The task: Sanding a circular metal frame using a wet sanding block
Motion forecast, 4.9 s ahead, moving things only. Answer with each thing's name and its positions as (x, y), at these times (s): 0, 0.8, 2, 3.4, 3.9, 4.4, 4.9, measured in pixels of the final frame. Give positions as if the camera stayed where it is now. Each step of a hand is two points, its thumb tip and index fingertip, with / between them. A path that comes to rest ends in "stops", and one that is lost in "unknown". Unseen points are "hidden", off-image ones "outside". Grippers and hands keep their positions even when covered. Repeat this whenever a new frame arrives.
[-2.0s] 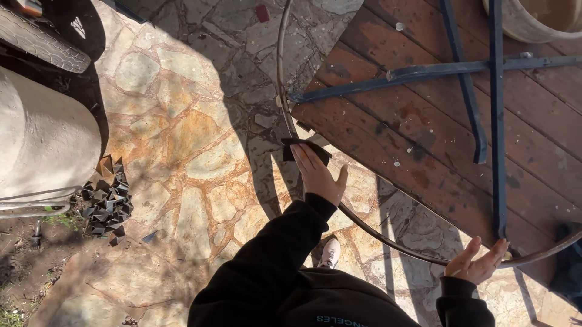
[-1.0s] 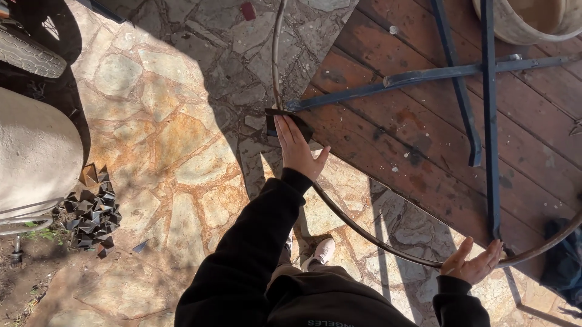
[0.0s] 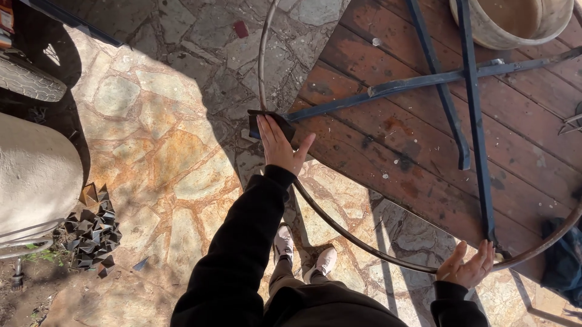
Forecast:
black sanding pad: (270, 125) (293, 162) (314, 209) (336, 234) (348, 235) (369, 253) (338, 258)
left hand: (317, 144)/(270, 121) (264, 153)/(287, 147) (280, 196)/(319, 195) (302, 226)/(336, 222) (315, 229)/(348, 231) (337, 242)/(366, 246) (316, 251)/(334, 245)
right hand: (463, 243)/(485, 239) (461, 242)/(479, 236) (464, 244)/(482, 236) (456, 244)/(479, 233) (454, 245)/(476, 235) (463, 255)/(481, 241) (516, 275)/(516, 255)

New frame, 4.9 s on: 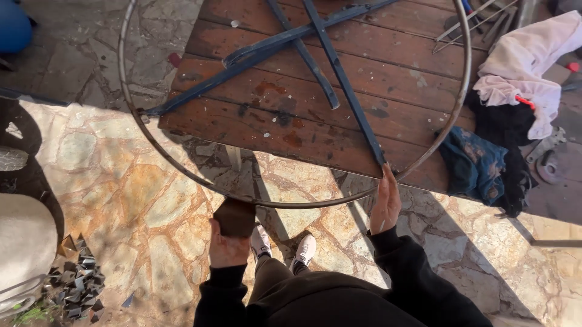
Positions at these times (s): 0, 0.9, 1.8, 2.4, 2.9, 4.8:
black sanding pad: (235, 218) (166, 262) (91, 247) (64, 273) (76, 281) (215, 224)
dark blue patterned cloth: (474, 164) (448, 177) (269, 212) (151, 169) (96, 142) (476, 206)
left hand: (209, 216)/(227, 207) (137, 271)/(157, 251) (63, 256)/(91, 237) (37, 285)/(59, 265) (48, 294)/(73, 275) (178, 231)/(210, 208)
right hand: (383, 181)/(384, 164) (448, 198)/(456, 176) (272, 210)/(263, 186) (163, 143)/(168, 109) (148, 140)/(127, 109) unknown

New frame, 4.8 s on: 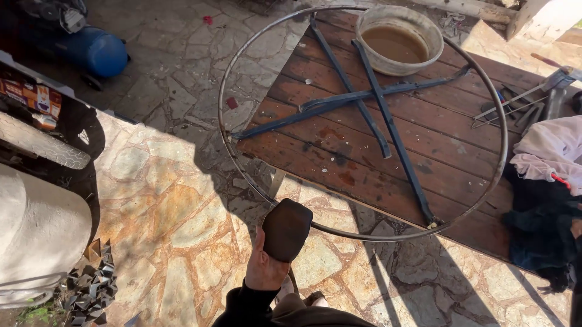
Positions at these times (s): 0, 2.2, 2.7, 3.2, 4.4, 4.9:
black sanding pad: (286, 230) (396, 53) (408, 34) (398, 48) (246, 171) (242, 166)

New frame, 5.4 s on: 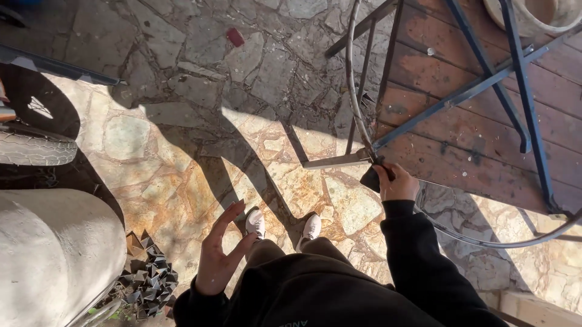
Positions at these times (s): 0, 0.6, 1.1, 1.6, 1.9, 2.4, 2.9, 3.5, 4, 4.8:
black sanding pad: (375, 177) (367, 174) (393, 191) (394, 163) (385, 145) (389, 160) (371, 129) (384, 160) (369, 144) (376, 136)
left hand: (252, 239)/(242, 210) (267, 210)/(264, 182) (291, 194)/(294, 168) (285, 205)/(287, 180) (270, 204)/(270, 179) (255, 208)/(251, 184) (246, 212)/(244, 189) (233, 214)/(230, 191) (235, 219)/(230, 197) (280, 198)/(273, 177)
right hand: (377, 171)/(384, 170) (372, 167)/(378, 165) (381, 184)/(385, 180) (363, 193)/(366, 159) (351, 192)/(358, 147) (355, 202)/(360, 154) (336, 172)/(347, 126) (349, 194)/(361, 150) (340, 175)/(353, 133) (349, 180)/(349, 133)

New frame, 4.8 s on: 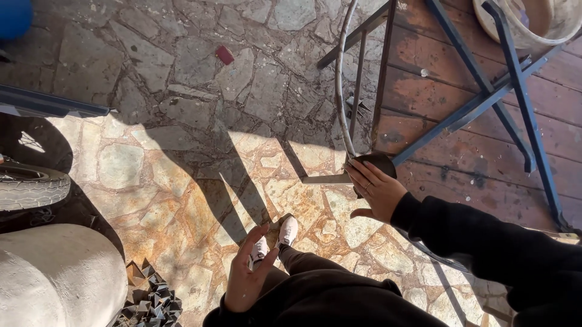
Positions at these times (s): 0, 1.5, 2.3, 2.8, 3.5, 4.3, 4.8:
black sanding pad: (374, 171) (359, 179) (348, 173) (346, 182) (339, 171) (356, 168) (356, 178)
left hand: (275, 250)/(267, 225) (385, 177)/(345, 167) (337, 156)/(353, 155) (335, 162)/(349, 162) (355, 167)/(334, 162) (378, 175)/(351, 162) (373, 175)/(344, 164)
right hand: (348, 217)/(346, 169) (411, 248)/(434, 221) (416, 245)/(443, 218) (411, 246)/(443, 217) stops

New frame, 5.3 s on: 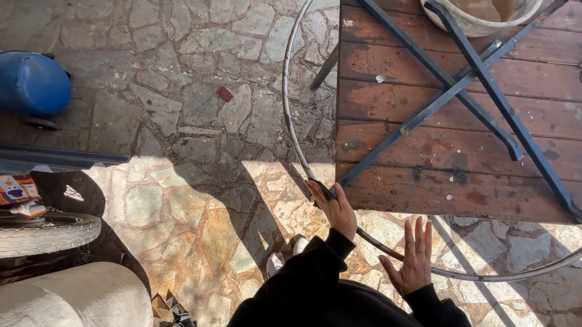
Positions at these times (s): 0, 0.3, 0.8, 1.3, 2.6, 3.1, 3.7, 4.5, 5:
black sanding pad: (320, 191) (313, 186) (312, 185) (311, 186) (280, 112) (305, 157) (303, 146) (299, 147) (316, 183)
left hand: (333, 183)/(307, 178) (298, 171)/(317, 167) (293, 172)/(319, 171) (291, 170)/(317, 173) (308, 123)/(288, 106) (318, 172)/(323, 149) (314, 168)/(322, 146) (321, 177)/(318, 148) (337, 198)/(325, 172)
right hand: (380, 256)/(408, 222) (380, 255)/(408, 221) (378, 255)/(408, 222) (390, 248)/(413, 217) (389, 225)/(427, 216) (395, 219)/(433, 217) (395, 219)/(432, 217) (393, 215)/(432, 212) (390, 214)/(428, 212)

